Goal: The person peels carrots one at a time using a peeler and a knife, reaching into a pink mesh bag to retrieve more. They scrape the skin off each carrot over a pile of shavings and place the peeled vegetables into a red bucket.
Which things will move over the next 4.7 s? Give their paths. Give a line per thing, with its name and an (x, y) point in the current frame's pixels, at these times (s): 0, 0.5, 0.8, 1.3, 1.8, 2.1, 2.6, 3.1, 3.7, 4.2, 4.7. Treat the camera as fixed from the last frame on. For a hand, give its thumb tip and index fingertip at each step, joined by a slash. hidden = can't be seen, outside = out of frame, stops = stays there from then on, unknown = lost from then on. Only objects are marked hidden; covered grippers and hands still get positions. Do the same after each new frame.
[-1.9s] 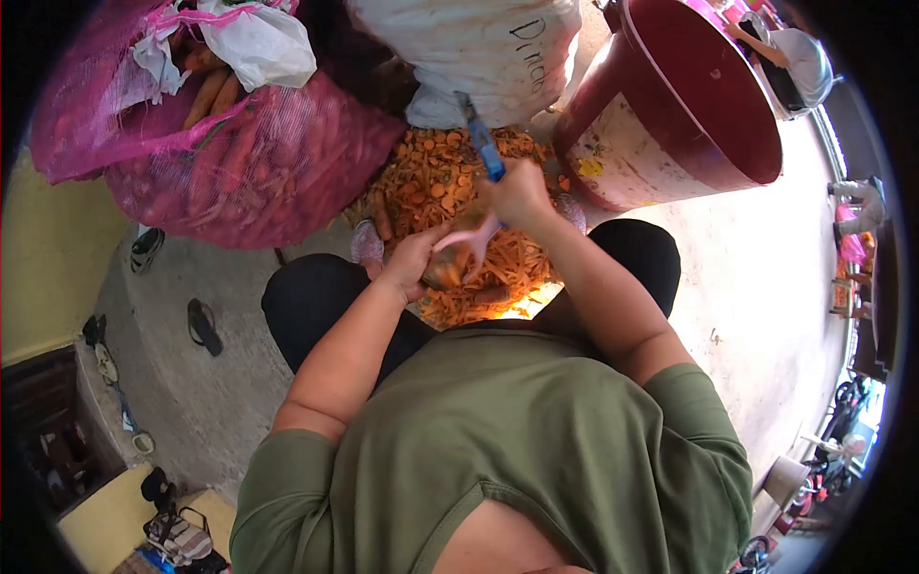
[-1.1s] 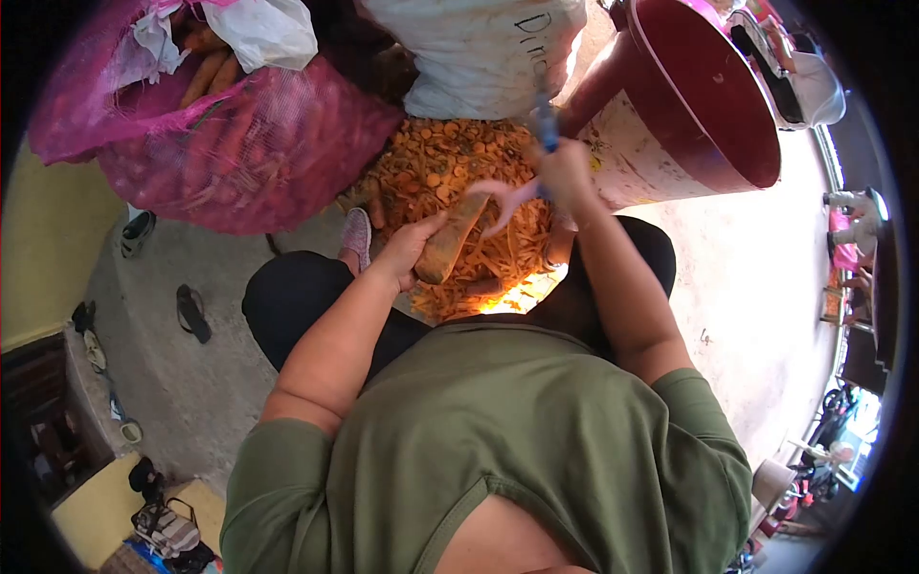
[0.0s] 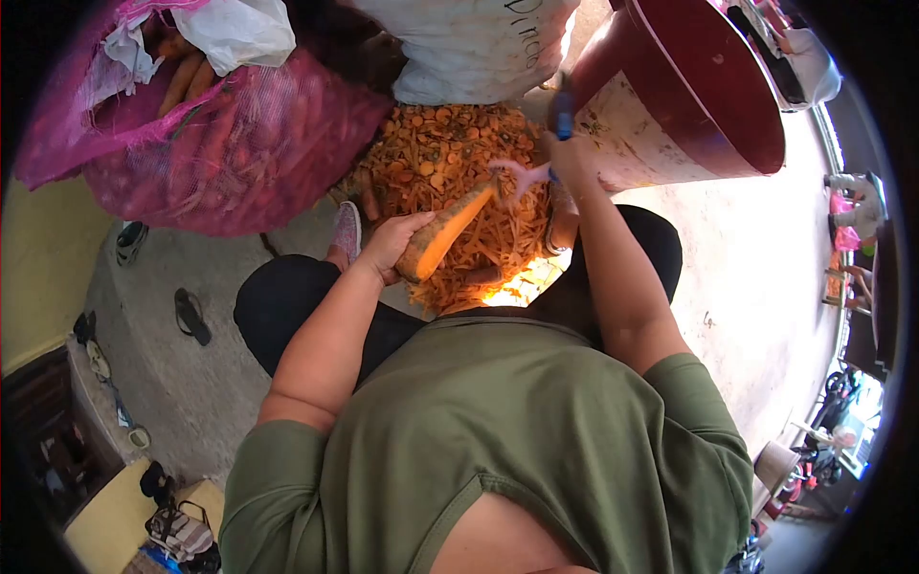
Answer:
pink Y-shaped peeler: (523, 177) (489, 205) (469, 231) (473, 228) (458, 252) (514, 173) (517, 169) (526, 162) (461, 244) (465, 239) (462, 248)
blue utility knife: (563, 113) (509, 125) (484, 144) (479, 134) (455, 152) (555, 106) (559, 104) (571, 103) (460, 149) (466, 148) (458, 151)
right hand: (545, 134)/(555, 147) (499, 152)/(511, 161) (471, 172)/(488, 180) (474, 170)/(493, 175) (458, 190)/(477, 195) (535, 126)/(547, 141) (532, 127)/(543, 137) (541, 123)/(553, 136) (459, 181)/(479, 186) (463, 184)/(479, 186) (454, 190)/(471, 193)

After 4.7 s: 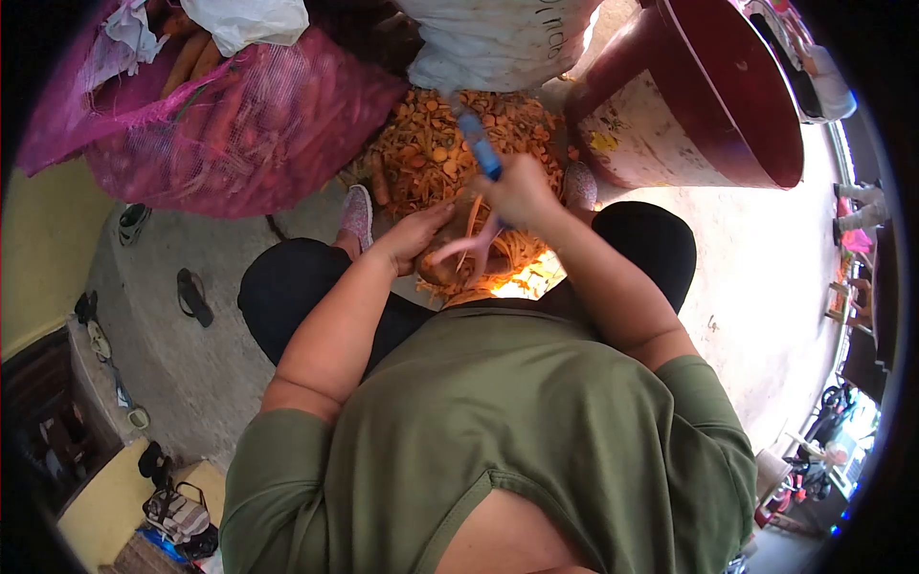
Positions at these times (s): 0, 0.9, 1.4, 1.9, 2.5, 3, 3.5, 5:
pink Y-shaped peeler: (478, 243) (524, 167) (525, 168) (521, 179) (532, 165) (520, 174) stops
blue utility knife: (478, 142) (566, 97) (565, 100) (554, 107) (573, 98) (556, 103) stops
right hand: (473, 183)/(490, 186) (546, 119)/(561, 134) (545, 121)/(555, 133) (535, 133)/(550, 145) (552, 115)/(567, 130) (529, 130)/(545, 144) (533, 128)/(549, 143) (544, 119)/(552, 139)

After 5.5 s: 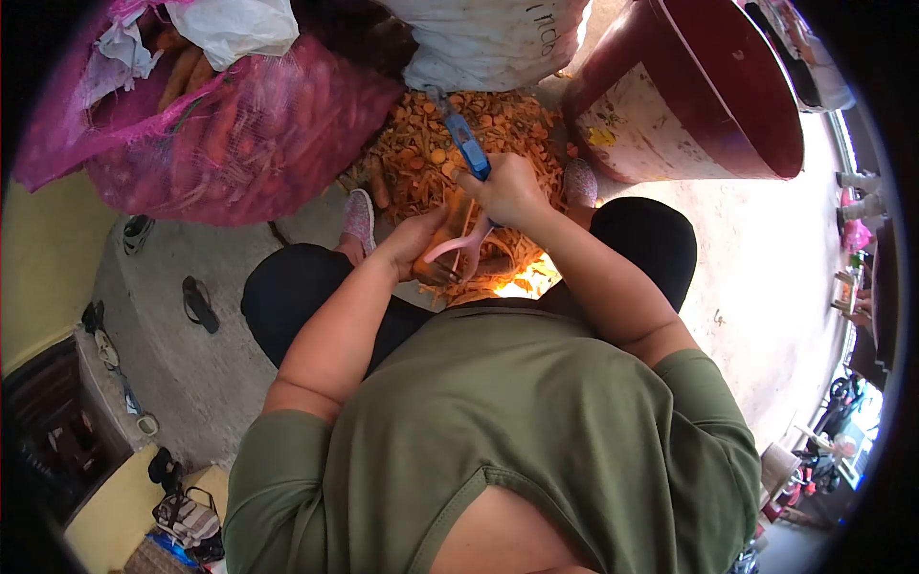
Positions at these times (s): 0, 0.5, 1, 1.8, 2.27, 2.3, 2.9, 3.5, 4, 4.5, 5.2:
pink Y-shaped peeler: (470, 243) (469, 242) (481, 219) (468, 243) (485, 212) (476, 228) (487, 205) (501, 196) (522, 169) (521, 173) (523, 165)
blue utility knife: (465, 141) (463, 143) (485, 136) (456, 145) (493, 119) (479, 133) (496, 112) (510, 109) (552, 91) (544, 98) (556, 92)
left hand: (448, 203)/(466, 222) (445, 201)/(466, 217) (444, 207)/(466, 220) (441, 202)/(462, 211) (440, 204)/(461, 213) (441, 203)/(461, 212) (443, 207)/(462, 219) (451, 211)/(470, 220) (457, 224)/(464, 212) (462, 232)/(468, 211) (464, 240)/(467, 219)
right hand: (461, 176)/(488, 185) (458, 180)/(482, 184) (477, 160)/(497, 169) (453, 180)/(480, 190) (481, 154)/(502, 166) (469, 166)/(491, 175) (485, 145)/(506, 157) (501, 140)/(520, 151) (529, 117)/(548, 134) (528, 120)/(544, 136) (536, 112)/(553, 133)

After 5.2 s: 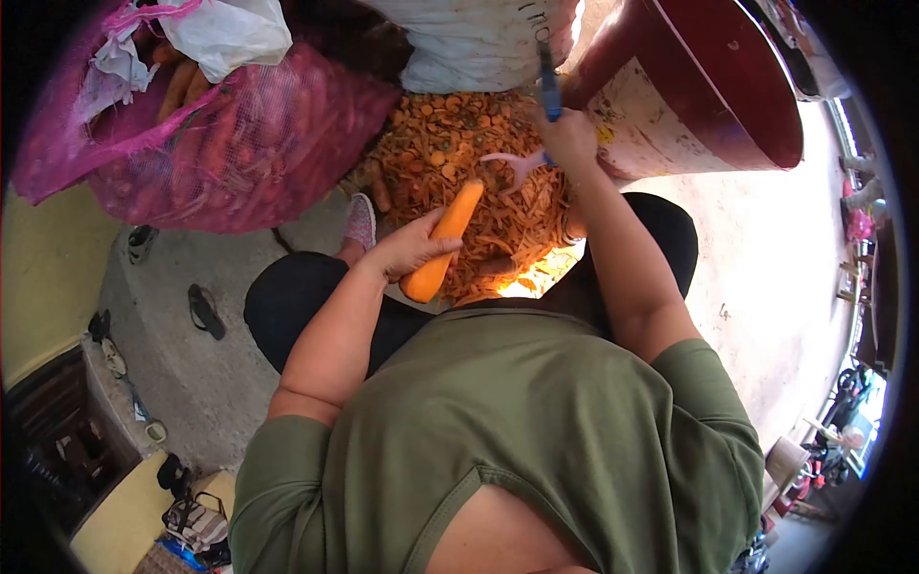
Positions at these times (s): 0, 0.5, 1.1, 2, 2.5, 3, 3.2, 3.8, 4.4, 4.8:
large carrot: (444, 241) (446, 233) (425, 202) (411, 187) (452, 195) (463, 233) (463, 203) (461, 218) stops
pink Y-shaped peeler: (520, 165) (504, 189) (499, 214) (490, 248) (475, 217) (509, 221) (510, 209) (504, 197) (501, 192) (528, 159)
blue utility knife: (550, 90) (517, 102) (471, 187) (491, 179) (502, 153) (505, 150) (511, 152) (530, 118) (519, 107) (566, 93)
left hand: (462, 241)/(465, 221) (458, 248)/(450, 207) (425, 225)/(414, 190) (404, 161)/(404, 157) (402, 185)/(455, 171) (481, 259)/(484, 197) (478, 225)/(467, 196) (472, 242)/(465, 214) (455, 236)/(447, 203) (470, 241)/(457, 206)
right hand: (530, 112)/(549, 132) (505, 130)/(529, 144) (495, 208)/(507, 208) (491, 208)/(510, 212) (490, 176)/(493, 185) (498, 182)/(513, 189) (511, 191)/(535, 178) (521, 156)/(540, 155) (522, 143)/(529, 138) (549, 124)/(560, 131)

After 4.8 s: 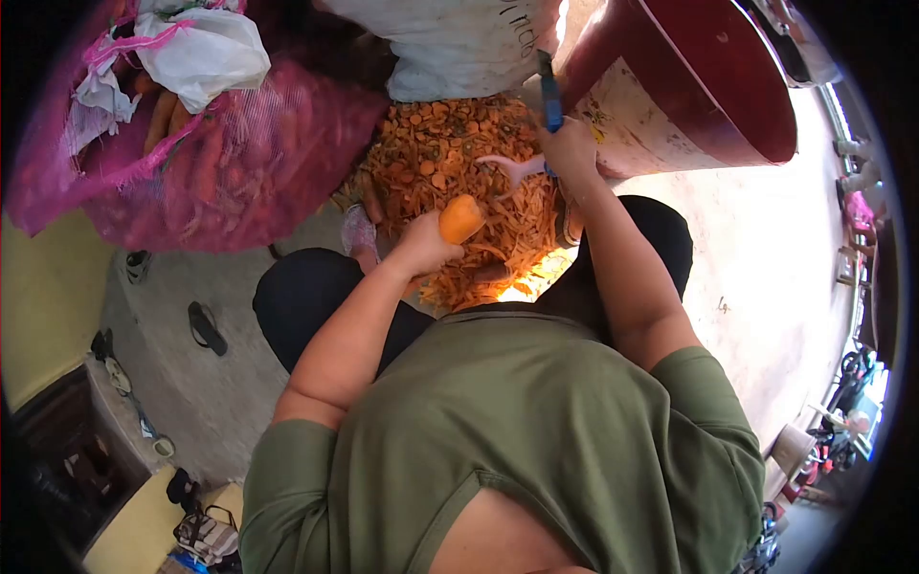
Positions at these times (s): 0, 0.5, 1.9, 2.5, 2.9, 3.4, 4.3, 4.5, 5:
large carrot: (452, 230) (445, 234) (425, 202) stops
pink Y-shaped peeler: (515, 169) (510, 184) (506, 250) hidden hidden hidden hidden hidden hidden
blue utility knife: (551, 99) (534, 105) (474, 194) (476, 196) (478, 191) (477, 190) (469, 184) stops
left hand: (460, 255)/(447, 220) (464, 242)/(456, 224) (440, 221)/(419, 195) (442, 222)/(435, 200) (445, 213)/(438, 198) (449, 218)/(442, 205) (452, 201)/(445, 188) (451, 209)/(446, 189) (446, 226)/(446, 199)
right hand: (535, 133)/(546, 139) (523, 137)/(538, 145) (496, 218)/(507, 212) (506, 218)/(509, 216) (507, 215)/(512, 213) (510, 217)/(512, 215) (495, 206)/(508, 201) (504, 202)/(510, 199) (485, 202)/(499, 192)

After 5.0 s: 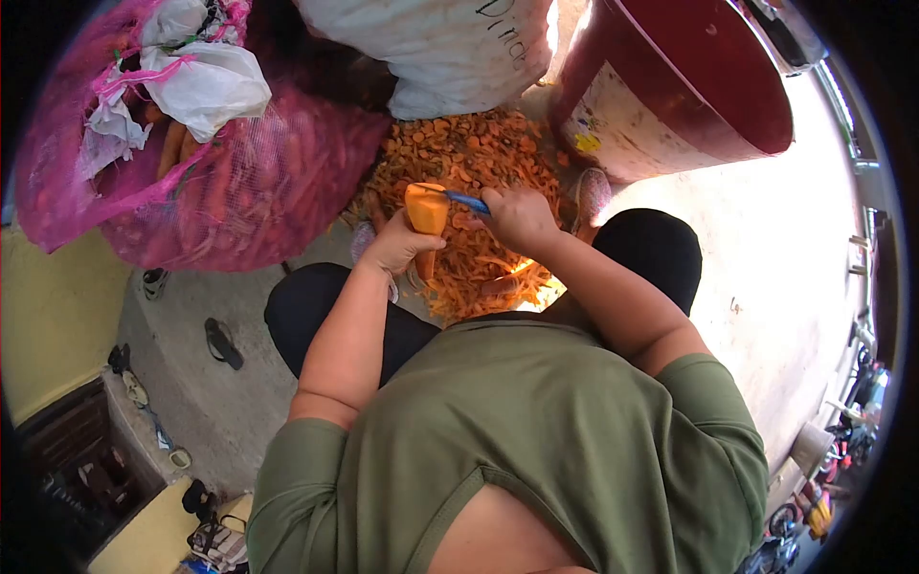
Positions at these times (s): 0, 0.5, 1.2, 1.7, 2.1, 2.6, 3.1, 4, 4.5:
large carrot: (427, 222) (425, 219) (438, 234) (440, 249) (445, 250) (437, 257) stops
pink Y-shaped peeler: hidden hidden (513, 204) (457, 261) (511, 163) (476, 221) (457, 268) (505, 174) (499, 185)
blue utility knife: (464, 199) (462, 205) (530, 127) (469, 149) (572, 92) (513, 131) (472, 159) (566, 111) (556, 111)
left hand: (443, 241)/(441, 215) (431, 237)/(417, 204) (434, 200)/(452, 204) (437, 200)/(466, 201) (439, 208)/(467, 224) (432, 206)/(451, 215) stops
right hand: (480, 215)/(493, 205) (500, 216)/(501, 210) (521, 159)/(534, 161) (454, 202)/(479, 200) (540, 117)/(550, 125) (491, 158)/(506, 166) (457, 203)/(475, 206) (535, 130)/(546, 141) (526, 131)/(533, 141)

